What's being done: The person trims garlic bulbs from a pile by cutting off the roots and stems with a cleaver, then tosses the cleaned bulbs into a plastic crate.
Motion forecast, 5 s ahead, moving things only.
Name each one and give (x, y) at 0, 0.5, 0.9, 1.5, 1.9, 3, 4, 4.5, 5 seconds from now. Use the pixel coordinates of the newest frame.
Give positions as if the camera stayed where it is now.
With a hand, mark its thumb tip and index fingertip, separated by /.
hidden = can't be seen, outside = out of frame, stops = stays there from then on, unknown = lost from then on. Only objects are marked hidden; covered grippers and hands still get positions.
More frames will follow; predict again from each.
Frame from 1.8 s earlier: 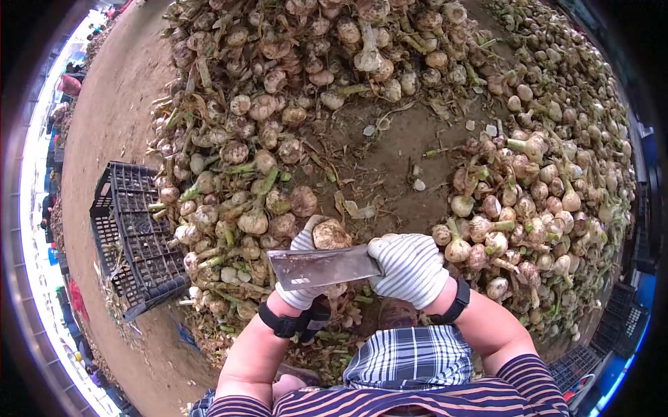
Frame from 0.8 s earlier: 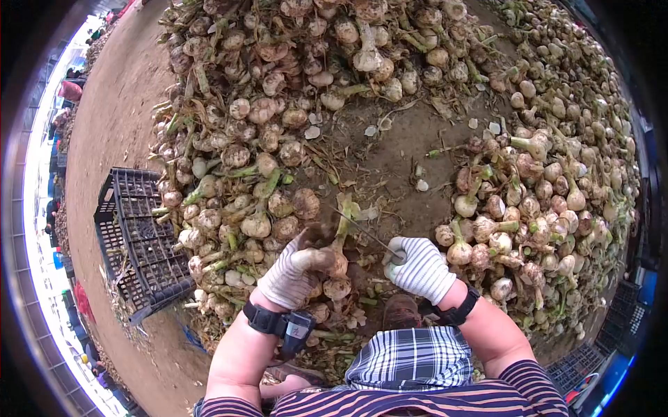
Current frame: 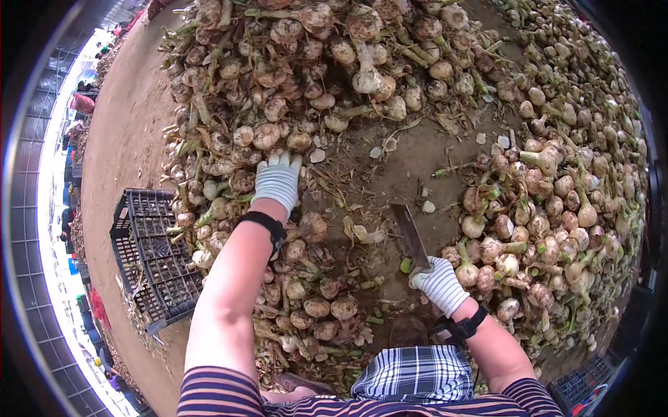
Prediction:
steel cleaver: (410, 236) (376, 255) (328, 295) (374, 241) (365, 270) (401, 229) (383, 254) (357, 268) (378, 251)
dirt-streaked garlic bulb: (312, 201) (333, 224) (332, 266) (295, 273) (319, 308) hidden hidden hidden hidden
small pale garlic bulb: hidden hidden (286, 202) (286, 202) (286, 202) (307, 196) (307, 265) (328, 293) (479, 288)
left hand: (299, 189)/(295, 154) (350, 246)/(333, 199) (352, 281)/(335, 251) (323, 298)/(284, 245) (312, 297)/(325, 267) (297, 187)/(310, 179) (324, 285)/(297, 243) (317, 286)/(331, 266) (402, 283)/(392, 188)
right hand: (408, 283)/(410, 272) (412, 272)/(419, 269) (376, 295)/(382, 289) (394, 270)/(399, 265) (385, 294)/(386, 286) (407, 270)/(409, 266) (401, 282)/(406, 277) (385, 293)/(387, 286) (393, 286)/(397, 283)

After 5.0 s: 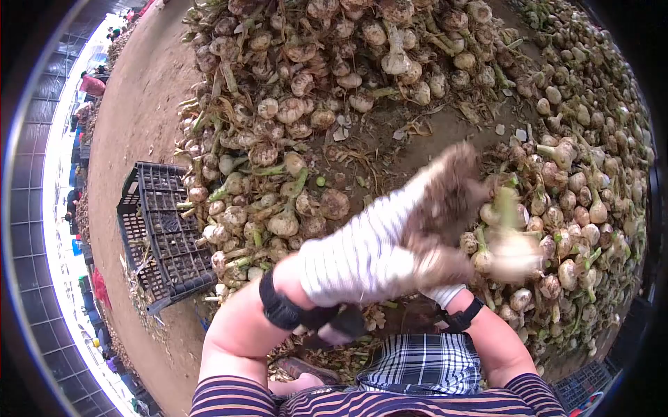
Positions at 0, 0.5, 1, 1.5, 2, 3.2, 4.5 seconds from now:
steel cleaver: (400, 230) (417, 218) (385, 238) (350, 275) (404, 221) (434, 218) (368, 262)
cream garlic bulb: (294, 164) (299, 165) (351, 209) (353, 250) (305, 273) hidden hidden
large pinkish garlic bulb: (334, 203) (334, 203) (334, 203) (334, 203) (334, 203) hidden (360, 232)
left hand: (453, 237)/(436, 149) (313, 178)/(283, 156) (360, 233)/(346, 187) (364, 272)/(354, 238) (335, 302)/(322, 267) (387, 207)/(371, 160) (364, 238)/(372, 221)
right hand: (411, 268)/(414, 266) (423, 257)/(426, 251) (422, 258)/(428, 250) (390, 282)/(397, 271) (426, 248)/(427, 246) (416, 263)/(418, 255) (411, 272)/(418, 264)

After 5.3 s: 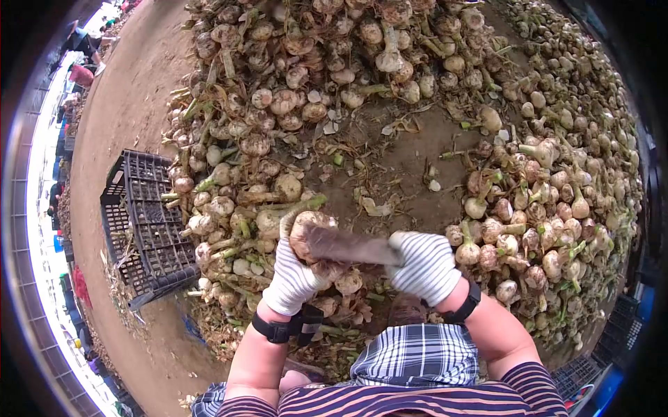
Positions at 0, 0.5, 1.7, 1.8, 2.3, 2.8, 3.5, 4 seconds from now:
steel cleaver: (352, 247) (388, 226) (398, 234) (404, 219) (380, 229) (332, 252) (385, 220) (385, 256)
large pinkish garlic bulb: (311, 235) (333, 250) (483, 218) (560, 218) hidden hidden hidden hidden
small garlic bulb with green stem: hidden hidden hidden hidden (331, 209) (340, 227) (319, 240) (291, 233)
left hand: (329, 257)/(326, 221) (333, 251)/(335, 216) (363, 166)/(373, 149) (358, 165)/(334, 131) (349, 231)/(332, 188) (361, 236)/(341, 210) (322, 237)/(318, 212) (314, 239)/(316, 210)
right hand: (392, 261)/(400, 253) (410, 250)/(415, 244) (402, 264)/(405, 262) (407, 258)/(410, 253) (410, 246)/(418, 241) (379, 260)/(384, 251) (396, 263)/(395, 260) (404, 285)/(407, 282)

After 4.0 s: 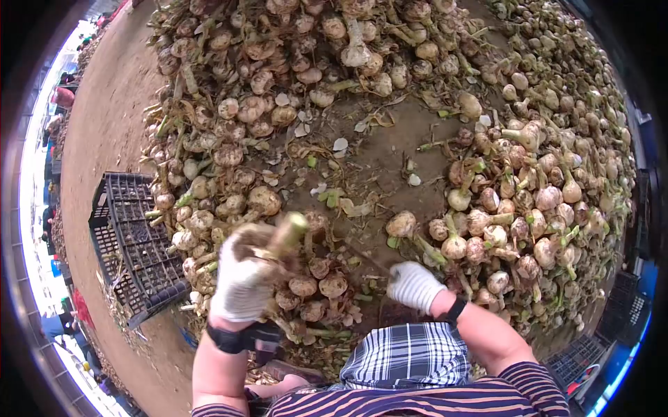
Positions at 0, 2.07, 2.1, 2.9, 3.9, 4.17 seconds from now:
steel cleaver: (367, 257) (380, 223) (386, 217) (371, 209) (368, 270) (376, 260)
tan garlic bulb with green stem: (402, 224) (303, 251) (290, 241) (279, 231) (298, 282) (457, 218)
left hand: (279, 256)/(282, 223) (328, 284)/(303, 240) (313, 264)/(283, 221) (302, 255)/(264, 206) (302, 265)/(293, 246) (356, 202)/(355, 169)
right hand: (389, 286)/(392, 282) (408, 239)/(411, 233) (411, 239)/(414, 234) (389, 232)/(394, 227) (388, 285)/(392, 281) (386, 286)/(385, 281)

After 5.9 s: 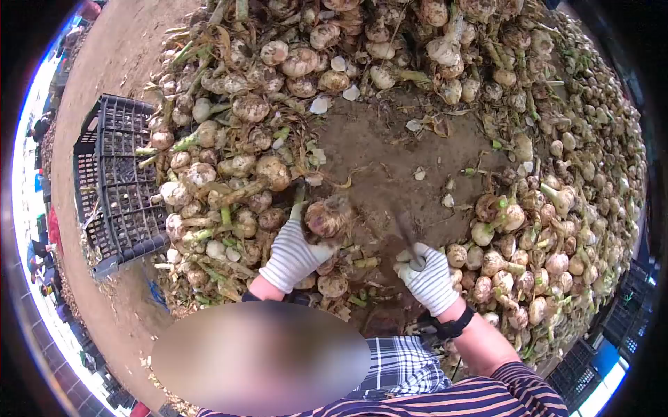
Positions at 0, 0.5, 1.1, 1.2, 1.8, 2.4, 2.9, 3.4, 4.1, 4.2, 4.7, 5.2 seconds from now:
steel cleaver: (405, 236) (298, 294) (376, 233) (374, 238) (351, 271) (400, 242) (332, 289) (370, 245) (331, 262) (332, 261) (441, 255) (400, 250)
reddish garlic bulb: (328, 217) (302, 271) (260, 274) (255, 264) (281, 306) hidden hidden hidden hidden hidden hidden hidden
brown-speckled garlic bulb: hidden hidden (318, 275) (318, 275) (318, 275) (317, 267) (317, 260) (304, 298) (298, 284) (296, 282) hidden hidden
tan garlic bulb with dry stem: (273, 172) (273, 172) (273, 172) (273, 172) (273, 172) (273, 172) (273, 172) (273, 172) (273, 172) (273, 172) (273, 172) (286, 186)
left hand: (340, 235)/(320, 207) (314, 285)/(321, 259) (289, 313)/(257, 241) (279, 300)/(258, 235) (295, 289)/(297, 273) (316, 265)/(340, 257) (335, 294)/(334, 255) (335, 317)/(310, 276) (313, 287)/(317, 269) (305, 280)/(307, 264) (308, 208)/(283, 165) (292, 217)/(272, 166)
right hand: (400, 262)/(404, 261) (345, 303)/(352, 293) (387, 266)/(389, 262) (375, 278)/(374, 274) (377, 293)/(380, 283) (397, 285)/(398, 276) (379, 293)/(387, 290) (390, 269)/(398, 266) (361, 292)/(363, 282) (366, 292)/(370, 282) (407, 282)/(407, 282) (395, 287)/(397, 283)

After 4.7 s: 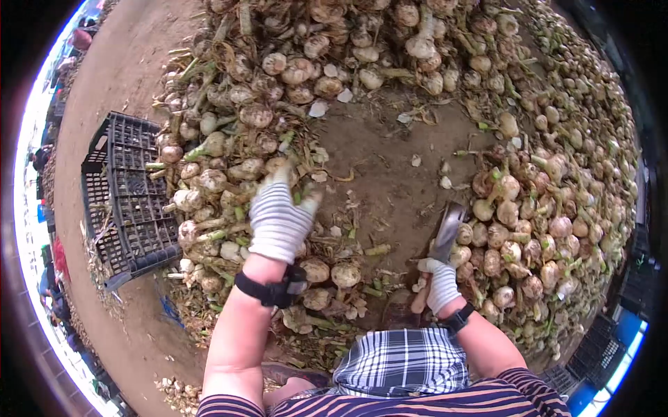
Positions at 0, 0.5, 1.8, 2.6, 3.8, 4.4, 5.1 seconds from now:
steel cleaver: (447, 234) (406, 229) (318, 262) (356, 227) (429, 208) (439, 204) (340, 262)
tan garlic bulb with dry stem: (278, 167) (294, 184) (303, 239) (308, 280) (452, 211) stops
dirt-speckled garlic bulb: hidden hidden hidden hidden hidden (317, 216) (307, 240)
left hand: (316, 195)/(291, 157) (302, 206)/(280, 161) (324, 270)/(311, 232) (275, 274)/(304, 247) (284, 230)/(283, 202) (319, 233)/(304, 202) (330, 256)/(319, 219)
right hand: (418, 264)/(418, 265) (406, 264)/(408, 262) (365, 267)/(370, 257) (379, 263)/(379, 256) (416, 245)/(421, 248) (417, 239)/(419, 238) (380, 269)/(388, 262)

